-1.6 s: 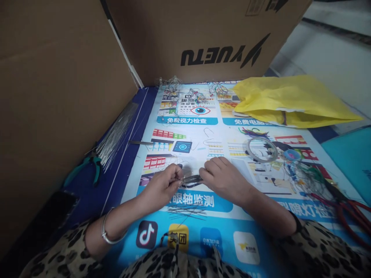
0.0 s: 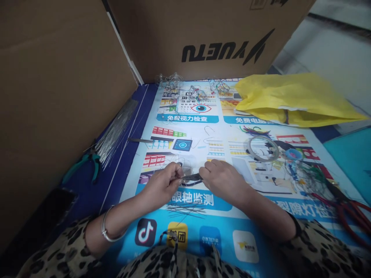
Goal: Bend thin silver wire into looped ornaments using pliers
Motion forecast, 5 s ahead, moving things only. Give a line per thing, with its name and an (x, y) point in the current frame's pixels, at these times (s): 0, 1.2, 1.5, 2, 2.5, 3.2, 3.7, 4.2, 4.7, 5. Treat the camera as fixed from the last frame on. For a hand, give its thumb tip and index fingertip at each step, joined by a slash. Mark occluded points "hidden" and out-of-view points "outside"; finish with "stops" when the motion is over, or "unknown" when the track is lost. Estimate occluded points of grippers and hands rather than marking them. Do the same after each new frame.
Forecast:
yellow-handled needle-nose pliers: (198, 178) (208, 184) (212, 179) (208, 175) (203, 170) (207, 171) (200, 172) stops
looped silver wire ornament: (185, 174) (187, 174) (187, 175) (176, 170) (180, 171) (183, 172) (181, 169) (180, 170) (176, 173) (176, 173)
short bent silver wire piece: (199, 144) (199, 144) (199, 144) (199, 144) (199, 144) (199, 144) (190, 144) (189, 140) (188, 145) (179, 147)
left hand: (178, 180)/(180, 177) (180, 179)/(182, 177) (181, 179)/(185, 177) (160, 158)/(163, 157) (167, 168)/(172, 164) (167, 170)/(176, 162) (168, 165)/(175, 157) (167, 165)/(176, 156) (186, 151)/(191, 151) (185, 152)/(182, 155)
right hand: (206, 175)/(206, 178) (206, 188)/(212, 184) (210, 182)/(215, 178) (212, 179)/(211, 173) (215, 178)/(212, 169) (213, 169)/(215, 167) (197, 147)/(197, 150) (197, 141)/(195, 143) (195, 149)/(196, 149) (188, 149)/(189, 152)

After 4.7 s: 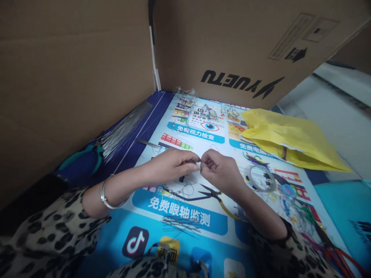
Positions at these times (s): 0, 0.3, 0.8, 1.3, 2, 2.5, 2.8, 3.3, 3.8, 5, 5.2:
looped silver wire ornament: (183, 186) (183, 186) (183, 186) (171, 183) (173, 182) (174, 183) (172, 181) (172, 180) stops
short bent silver wire piece: (200, 161) (191, 161) (177, 151) (176, 160) (178, 156) (179, 157) (176, 155) (175, 157) (176, 159) stops
left hand: (196, 167)/(199, 167) (195, 166)/(190, 168) (180, 141)/(177, 146) (183, 150)/(180, 154) (184, 153)/(181, 158) (184, 153)/(181, 158) (178, 146)/(177, 151) (176, 150)/(175, 155) (176, 152)/(174, 157) (177, 153)/(174, 158) (177, 154)/(176, 159)
right hand: (203, 166)/(204, 166) (196, 164)/(196, 167) (186, 177)/(186, 181) (183, 178)/(182, 179) (183, 176)/(182, 178) (180, 174)/(181, 175) (180, 171)/(180, 174) stops

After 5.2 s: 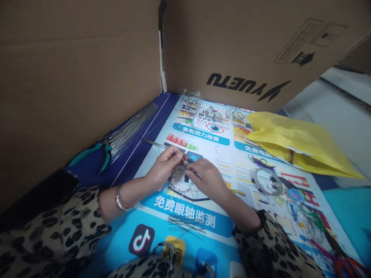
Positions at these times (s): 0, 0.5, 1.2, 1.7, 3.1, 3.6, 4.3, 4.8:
yellow-handled needle-nose pliers: (235, 192) (235, 192) (235, 192) (235, 192) (223, 169) (222, 171) (219, 174) (220, 173)
looped silver wire ornament: (180, 178) (180, 178) (180, 178) (185, 178) (192, 177) (192, 178) stops
left hand: (183, 154)/(182, 159) (185, 156)/(184, 160) (184, 157)/(183, 161) (184, 154)/(183, 159) (198, 150)/(194, 151) (202, 152)/(196, 154) (206, 155)/(200, 153) (206, 153)/(199, 152)
right hand: (187, 171)/(188, 174) (188, 171)/(187, 174) (189, 169)/(189, 174) (222, 204)/(218, 179) (219, 171)/(222, 164) (219, 173)/(220, 167) (214, 177)/(219, 171) (215, 177)/(220, 170)

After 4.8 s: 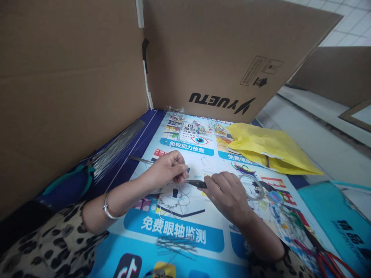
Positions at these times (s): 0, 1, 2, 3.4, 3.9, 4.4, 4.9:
left hand: (190, 166)/(183, 166) (190, 166)/(182, 165) (190, 167)/(182, 167) (188, 173)/(188, 177) (183, 167)/(174, 178) (185, 168)/(185, 176) (187, 169)/(187, 180)
right hand: (201, 188)/(205, 181) (201, 188)/(206, 183) (201, 189)/(205, 184) (201, 190)/(207, 190) (203, 186)/(209, 185) (204, 187)/(200, 181) (204, 186)/(200, 181)

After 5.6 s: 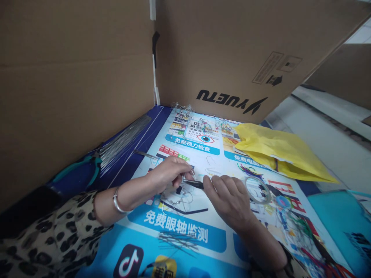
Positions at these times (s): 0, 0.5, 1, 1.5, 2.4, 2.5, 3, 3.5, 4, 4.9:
yellow-handled needle-nose pliers: (201, 185) (201, 185) (203, 186) (204, 192) (207, 187) (207, 186) (206, 188) (203, 190) (202, 190) (206, 191)
left hand: (193, 167)/(191, 178) (193, 168)/(193, 177) (191, 174)/(193, 180) (188, 183)/(192, 186) (188, 172)/(190, 175) (188, 172)/(190, 174) (190, 173)/(190, 177) (176, 181)/(178, 177) (175, 179)/(171, 183) (181, 186)/(181, 191)
right hand: (210, 185)/(204, 180) (208, 186)/(204, 181) (201, 190)/(207, 192) (199, 194)/(199, 193) (202, 188)/(204, 190) (202, 188)/(205, 189) (200, 190)/(203, 191) (200, 192)/(203, 191) (200, 192)/(202, 193) (205, 194)/(210, 195)

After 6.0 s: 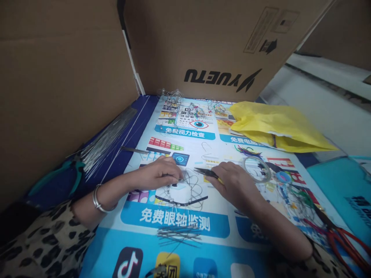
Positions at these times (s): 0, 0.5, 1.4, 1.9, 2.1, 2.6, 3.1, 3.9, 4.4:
yellow-handled needle-nose pliers: (211, 174) (204, 175) (201, 172) (202, 179) (205, 179) (203, 184) (203, 182) stops
left hand: (179, 181)/(179, 186) (179, 182)/(181, 184) (182, 165)/(179, 172) (185, 174)/(181, 177) (179, 176)/(181, 175) (177, 181)/(178, 181) (183, 184)/(180, 188) (182, 178)/(184, 182) (183, 178)/(181, 184)
right hand: (209, 176)/(214, 177) (210, 176)/(213, 180) (205, 175)/(208, 176) (198, 182)/(205, 182) (202, 182)/(209, 183) (203, 187)/(206, 186) (201, 185)/(208, 186) (202, 184)/(208, 184) (206, 181)/(209, 181)

